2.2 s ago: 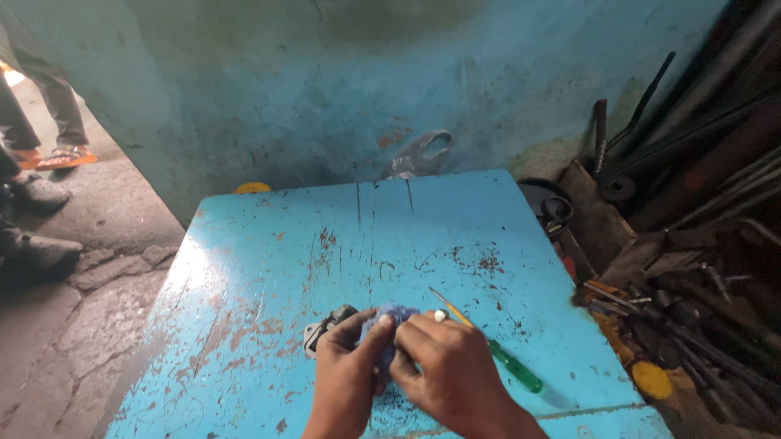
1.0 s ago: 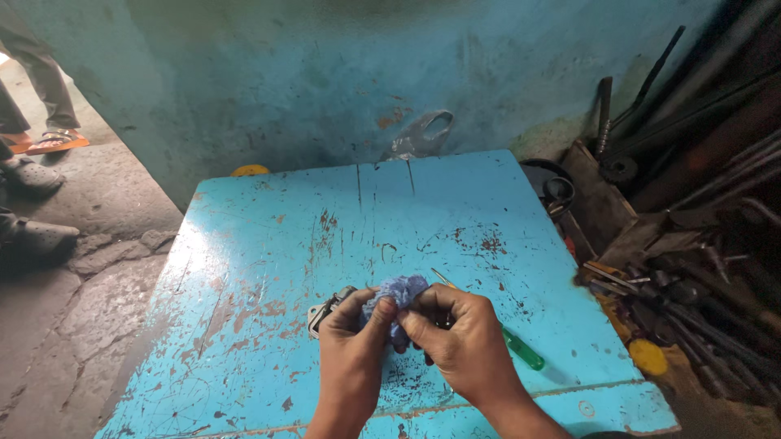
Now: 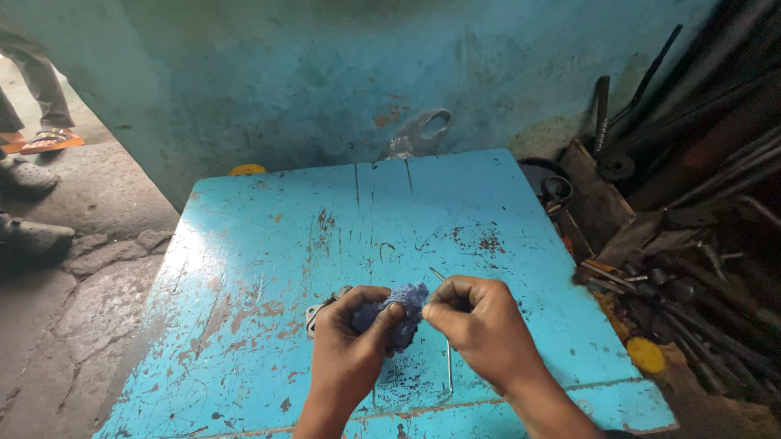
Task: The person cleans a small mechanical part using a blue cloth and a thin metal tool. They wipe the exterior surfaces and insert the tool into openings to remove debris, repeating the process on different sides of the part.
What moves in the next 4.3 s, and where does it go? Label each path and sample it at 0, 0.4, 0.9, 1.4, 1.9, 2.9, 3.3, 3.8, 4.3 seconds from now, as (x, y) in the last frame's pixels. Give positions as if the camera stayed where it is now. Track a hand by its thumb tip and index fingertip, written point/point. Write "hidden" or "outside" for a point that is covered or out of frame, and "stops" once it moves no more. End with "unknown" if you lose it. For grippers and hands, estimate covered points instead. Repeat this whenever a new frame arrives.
blue cloth: (398, 311) (386, 307) (394, 318) (393, 324) (326, 287) (278, 289) (276, 291) (261, 330) (370, 321)
small bent wire clip: hidden hidden hidden (432, 299) (443, 285) (439, 286) (450, 259) (475, 298) (462, 284)
left hand: (400, 308)/(398, 307) (392, 302)/(389, 302) (399, 309)/(392, 308) (377, 309)/(382, 311) (295, 288)/(297, 274) (244, 292)/(254, 281) (240, 294)/(254, 276) (230, 303)/(257, 292) (343, 295)/(356, 288)
right hand: (430, 309)/(430, 319) (462, 268)/(454, 300) (418, 302)/(421, 322) (447, 301)/(458, 315) (463, 285)/(464, 301) (471, 281)/(469, 302) (494, 268)/(493, 287) (505, 279)/(523, 298) (495, 274)/(503, 295)

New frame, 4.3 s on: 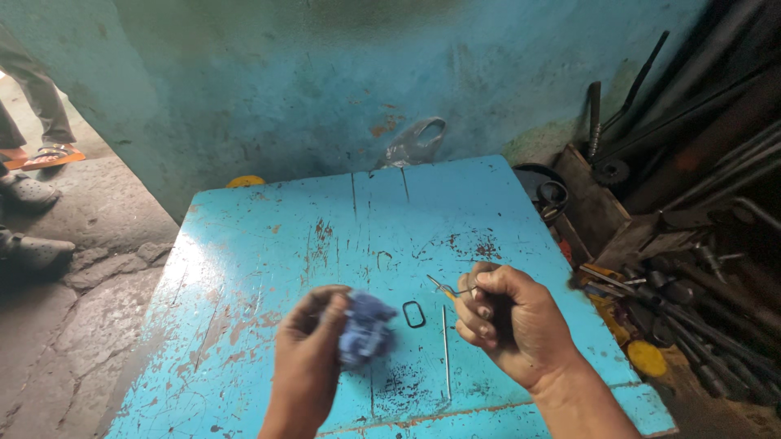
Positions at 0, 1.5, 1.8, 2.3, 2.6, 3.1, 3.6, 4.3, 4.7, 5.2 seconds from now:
blue cloth: (364, 328) (423, 357) (392, 315) (366, 311) (359, 309) (336, 305) (358, 320) (361, 323) (394, 357) (396, 408)
small bent wire clip: (454, 289) (438, 285) (421, 308) (425, 305) (428, 303) (433, 299) (406, 333) (402, 335) (449, 284) (409, 306)
left hand: (337, 302)/(350, 295) (411, 341)/(412, 322) (375, 315)/(373, 284) (355, 325)/(358, 295) (357, 314)/(356, 296) (333, 304)/(325, 286) (339, 330)/(341, 291) (339, 329)/(338, 292) (375, 365)/(376, 337) (400, 361)/(397, 296)
right hand: (486, 279)/(494, 300) (467, 285)/(460, 299) (440, 299)/(440, 318) (423, 314)/(422, 330) (423, 314)/(427, 323) (456, 296)/(461, 316) (415, 334)/(423, 350) (410, 336)/(420, 352) (462, 284)/(465, 301) (417, 317)/(425, 321)

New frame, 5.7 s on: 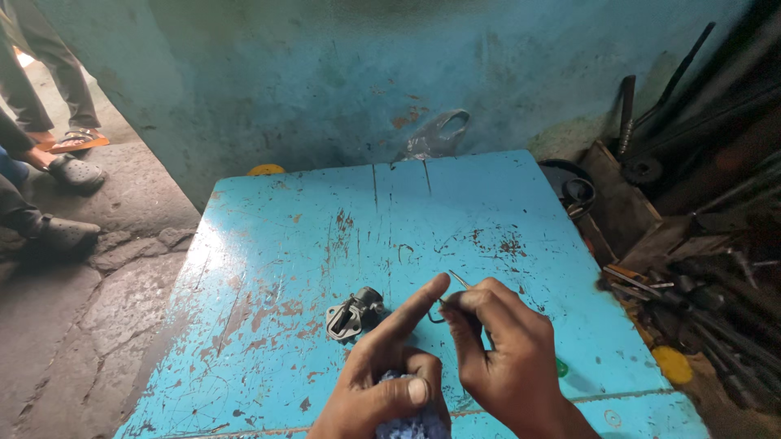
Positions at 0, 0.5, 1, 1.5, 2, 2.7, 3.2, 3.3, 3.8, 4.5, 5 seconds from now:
blue cloth: (409, 421) (401, 425) (409, 412) (397, 414) (423, 365) (413, 351) (439, 361) (440, 355) (418, 362) stops
small bent wire clip: (441, 301) (451, 306) (431, 303) (448, 309) (435, 301) (427, 302) (481, 279) (490, 280) hidden hidden hidden
dark metal pump part with flange: (354, 315) (354, 315) (354, 315) (354, 315) (354, 315) (354, 315) (354, 315) (354, 315) (374, 317) (398, 311) (418, 324)
left hand: (426, 396)/(437, 293) (415, 398)/(463, 324) (417, 367)/(426, 290) (407, 379)/(440, 331) (423, 320)/(421, 307) (413, 315)/(411, 298) (460, 386)/(440, 308) (460, 384)/(440, 302) (377, 356)/(337, 293) (394, 328)/(374, 291) (413, 345)/(396, 293)
right hand: (446, 311)/(457, 308) (463, 307)/(457, 290) (445, 317)/(445, 310) (461, 306)/(460, 299) (449, 306)/(446, 293) (451, 306)/(440, 311) (502, 273)/(497, 278) (506, 274)/(503, 276) (504, 308)/(501, 301) (474, 321)/(481, 307) (449, 370)/(443, 325)

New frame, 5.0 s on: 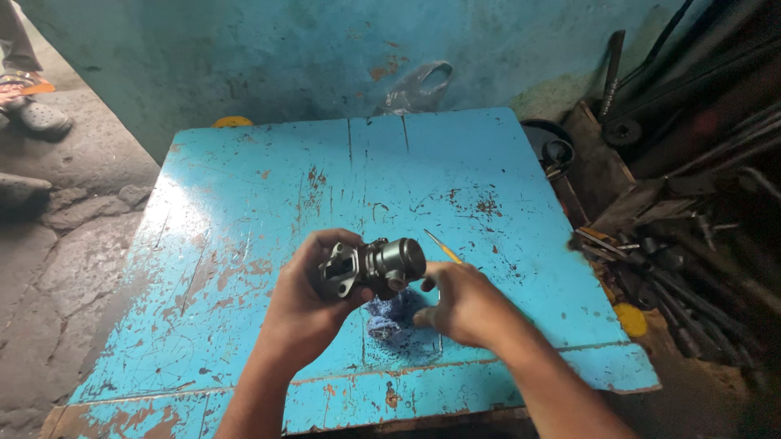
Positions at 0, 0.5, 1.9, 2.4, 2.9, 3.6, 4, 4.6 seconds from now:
dark metal pump part with flange: (372, 268) (339, 249) (285, 261) (301, 258) (303, 255) (317, 255) (306, 253) (253, 238)
thin metal rod: (441, 341) (441, 341) hidden hidden (439, 213) (449, 215) (443, 217) (431, 253)
left hand: (377, 297)/(360, 244) (340, 237)/(342, 212) (401, 289)/(357, 221) (400, 292)/(365, 230) (381, 268)/(346, 232) (397, 276)/(348, 229) (396, 275)/(339, 222) (391, 290)/(326, 216)
right hand: (415, 323)/(411, 279) (366, 284)/(382, 228) (417, 301)/(428, 299) (438, 280)/(437, 257) (442, 225)/(455, 205) (436, 224)/(444, 216) (428, 225)/(440, 215) (405, 253)/(418, 250)

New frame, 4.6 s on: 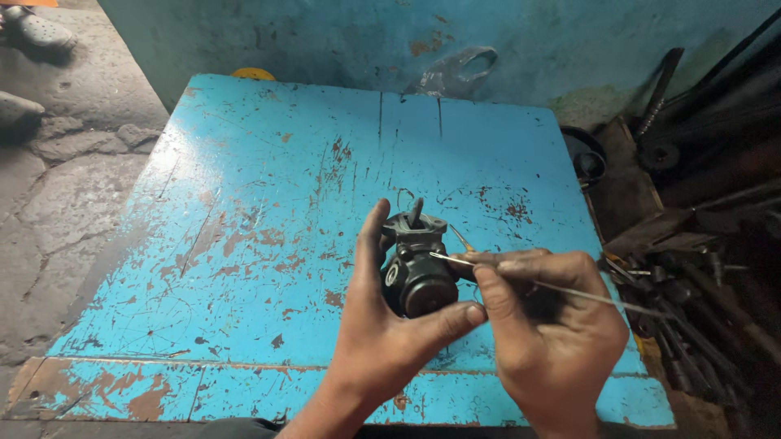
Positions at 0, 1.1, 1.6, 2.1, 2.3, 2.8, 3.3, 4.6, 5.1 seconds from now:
dark metal pump part with flange: (417, 265) (430, 271) (432, 281) (435, 288) (440, 292) (429, 267) (425, 298) (436, 294) (415, 321)
thin metal rod: (547, 285) (626, 259) (623, 265) (590, 273) (580, 267) (607, 256) (541, 259) (552, 305) (524, 319)
left hand: (475, 317)/(387, 207) (449, 296)/(419, 245) (467, 313)/(435, 254) (469, 320)/(447, 263) (474, 326)/(451, 269) (441, 282)/(416, 261) (387, 250)/(436, 255) (382, 244)/(434, 253) (378, 273)/(407, 273)
right hand: (491, 272)/(511, 272) (608, 242)/(558, 219) (558, 262)/(544, 258) (503, 279)/(534, 272) (500, 274)/(527, 268) (526, 261)/(562, 252) (479, 269)/(507, 256) (487, 295)/(487, 291) (463, 321)/(453, 307)

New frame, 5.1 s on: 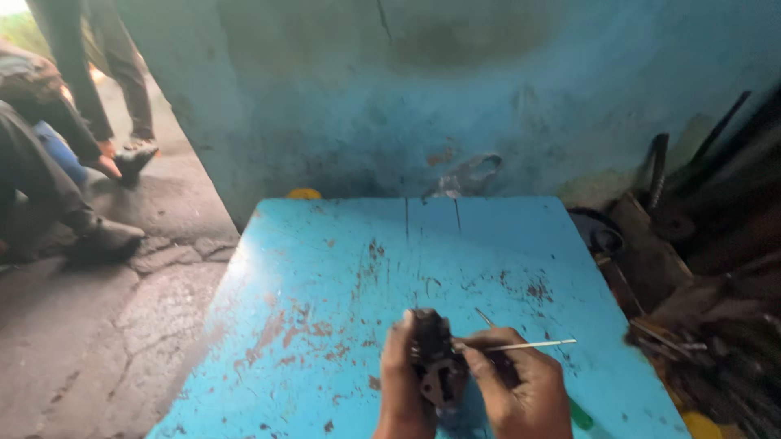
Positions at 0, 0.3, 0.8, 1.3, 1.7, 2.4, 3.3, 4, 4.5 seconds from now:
blue cloth: (399, 330) (399, 330) hidden hidden hidden hidden (433, 317) (470, 314) (491, 307)
dark metal pump part with flange: (436, 356) (414, 325) (411, 325) (409, 325) (414, 325) (407, 320) (403, 316) (418, 331) (400, 315)
thin metal rod: (519, 346) (515, 326) (498, 332) (489, 337) (495, 323) hidden (517, 301) (534, 273) (576, 263)
left hand: (402, 318)/(426, 317) (379, 287)/(404, 288) (369, 295)/(412, 292) (370, 299)/(408, 291) (374, 301)/(409, 292) (365, 290)/(400, 278) (367, 281)/(398, 281) (384, 296)/(416, 299) (369, 283)/(384, 288)
right hand: (471, 351)/(462, 340) (458, 324)/(453, 313) (445, 323)/(447, 308) (437, 328)/(438, 312) (445, 322)/(445, 308) (479, 304)/(479, 294) (459, 322)/(459, 313) (486, 308)/(483, 299) (525, 297)/(522, 289)

